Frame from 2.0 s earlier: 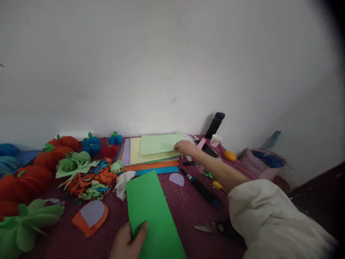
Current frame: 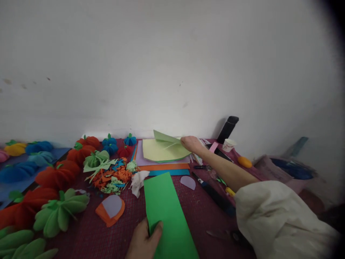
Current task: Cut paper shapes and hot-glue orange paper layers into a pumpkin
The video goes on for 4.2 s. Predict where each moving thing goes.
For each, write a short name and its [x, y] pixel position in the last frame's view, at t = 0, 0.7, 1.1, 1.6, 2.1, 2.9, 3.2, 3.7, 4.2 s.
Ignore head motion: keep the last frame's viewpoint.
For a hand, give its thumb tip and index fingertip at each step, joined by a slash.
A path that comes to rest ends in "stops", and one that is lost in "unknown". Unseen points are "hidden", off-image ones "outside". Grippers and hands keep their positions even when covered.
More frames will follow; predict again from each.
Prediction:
pale green paper sheet: [168, 139] [166, 140] [167, 145] [167, 147] [167, 147] [163, 144] [160, 141] [159, 140] [161, 144]
bundle of pale yellow and green sheets: [160, 151] [161, 151] [157, 155] [146, 153] [146, 153] [153, 153] [157, 151] [161, 149] [150, 153]
right hand: [182, 146]/[183, 143] [179, 141]/[181, 139] [178, 151]/[175, 150] [173, 161]/[170, 160] [169, 164]/[168, 162] [166, 152]/[166, 154] [166, 146]/[166, 148] [167, 140]/[166, 142] [165, 155]/[165, 155]

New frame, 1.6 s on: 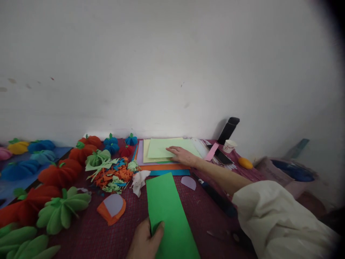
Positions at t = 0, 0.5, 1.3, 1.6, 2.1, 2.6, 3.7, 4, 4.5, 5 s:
bright green paper sheet: [170, 216] [171, 216] [171, 216] [172, 217] [173, 220] [174, 220] [174, 219] [174, 220] [172, 223] [180, 189]
pale green paper sheet: [167, 147] [167, 147] [164, 144] [162, 142] [161, 140] [165, 144] [164, 135] [160, 140] [157, 144] [157, 144]
bundle of pale yellow and green sheets: [147, 153] [147, 153] [154, 153] [158, 151] [162, 149] [151, 153] [170, 147] [164, 150] [144, 151] [144, 151]
left hand: [164, 221]/[166, 222] [165, 222]/[167, 225] [165, 223]/[168, 226] [166, 223]/[168, 225] [165, 223]/[169, 223] [165, 224]/[169, 223] [165, 227]/[170, 227] [166, 227]/[171, 227] [162, 217]/[165, 217] [156, 213]/[158, 207]
right hand: [173, 161]/[171, 160] [170, 164]/[169, 162] [167, 152]/[167, 154] [167, 147]/[167, 148] [168, 141]/[168, 142] [166, 156]/[166, 155] [179, 137]/[174, 136] [173, 144]/[169, 142] [166, 159]/[165, 154] [188, 177]/[190, 180]

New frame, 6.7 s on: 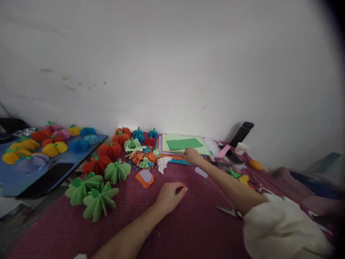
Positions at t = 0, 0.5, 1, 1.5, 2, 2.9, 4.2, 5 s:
lavender paper template: [146, 176] [146, 176] [146, 176] [146, 176] [146, 175] hidden hidden [154, 191]
lavender paper template: [201, 172] [201, 172] [201, 172] [201, 172] [201, 172] [201, 172] hidden [162, 185]
rounded orange paper cutout: hidden hidden hidden hidden hidden [159, 161] [193, 171] [146, 191]
left hand: [185, 188]/[187, 192] [185, 200]/[189, 187] [138, 243]/[143, 215] [157, 222]/[160, 207] [137, 192]/[142, 175] [139, 188]/[141, 175] [150, 191]/[150, 187] [148, 189]/[154, 193]
right hand: [182, 155]/[182, 155] [225, 229]/[215, 211] [202, 222]/[194, 212] [189, 216]/[181, 208] [152, 184]/[152, 177] [169, 162]/[166, 161] [194, 169]/[195, 167] [168, 193]/[165, 186]

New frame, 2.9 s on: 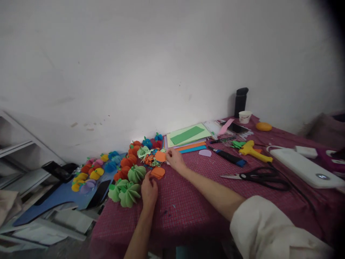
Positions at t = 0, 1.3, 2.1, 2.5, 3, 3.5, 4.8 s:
lavender paper template: hidden hidden [163, 177] [164, 177] [170, 182] [178, 168] [176, 165]
lavender paper template: [205, 153] hidden [165, 170] [170, 168] [170, 180] [176, 168] [173, 163]
rounded orange paper cutout: [161, 156] [194, 155] [156, 178] [158, 179] [160, 179] [161, 179] hidden
stack of orange paper cutouts: [158, 173] [156, 173] [150, 177] [150, 177] [150, 177] [150, 177] [144, 178]
left hand: [152, 180]/[151, 170] [159, 179]/[160, 177] [155, 177]/[162, 179] [156, 177]/[162, 179] [158, 177]/[166, 182] [156, 179]/[160, 182] [139, 182]/[135, 174]
right hand: [168, 154]/[166, 154] [194, 153]/[195, 151] [169, 175]/[166, 172] [169, 172]/[169, 168] [168, 177]/[170, 175] [174, 165]/[177, 166] [161, 176]/[163, 178]

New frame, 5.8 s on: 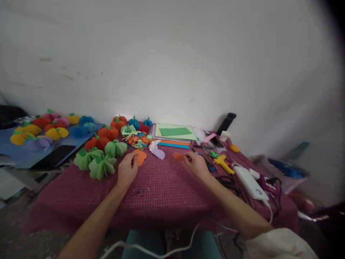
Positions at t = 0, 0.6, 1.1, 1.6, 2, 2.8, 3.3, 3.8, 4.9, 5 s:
rounded orange paper cutout: [178, 156] [186, 164] [186, 167] [190, 163] [196, 161] [189, 166] [188, 167] [180, 178] stops
left hand: [135, 158]/[139, 154] [177, 183]/[180, 172] [172, 181]/[166, 164] [174, 183]/[168, 168] [184, 190]/[184, 173] [170, 177]/[168, 174] [174, 174]/[173, 175] [164, 167]/[168, 160] [179, 185]/[180, 184] [178, 184]/[179, 184]
right hand: [186, 157]/[183, 156] [194, 166]/[191, 168] [192, 171]/[190, 170] [198, 168]/[196, 167] [204, 166]/[201, 165] [195, 170]/[193, 169] [194, 171]/[192, 170] [187, 180]/[184, 181] [193, 177]/[189, 173] [189, 183]/[186, 178]

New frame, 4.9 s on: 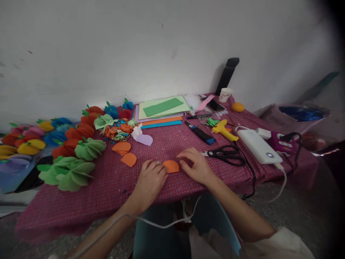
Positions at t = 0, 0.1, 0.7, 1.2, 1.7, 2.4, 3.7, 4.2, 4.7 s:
rounded orange paper cutout: [171, 167] [170, 166] [174, 162] [177, 156] [169, 168] [171, 168] [171, 169] [171, 171] [169, 166]
left hand: [167, 174]/[169, 172] [166, 174]/[169, 172] [160, 160]/[163, 160] [178, 201]/[181, 182] [149, 180]/[152, 170] [160, 178]/[165, 168] [173, 190]/[173, 175] [176, 197]/[178, 180] [172, 188]/[174, 174]
right hand: [182, 162]/[177, 159] [178, 169]/[173, 166] [181, 157]/[180, 163] [185, 152]/[183, 156] [178, 172]/[174, 173] [181, 175]/[177, 163] [184, 179]/[176, 172] [184, 184]/[178, 176] [220, 138]/[218, 131]

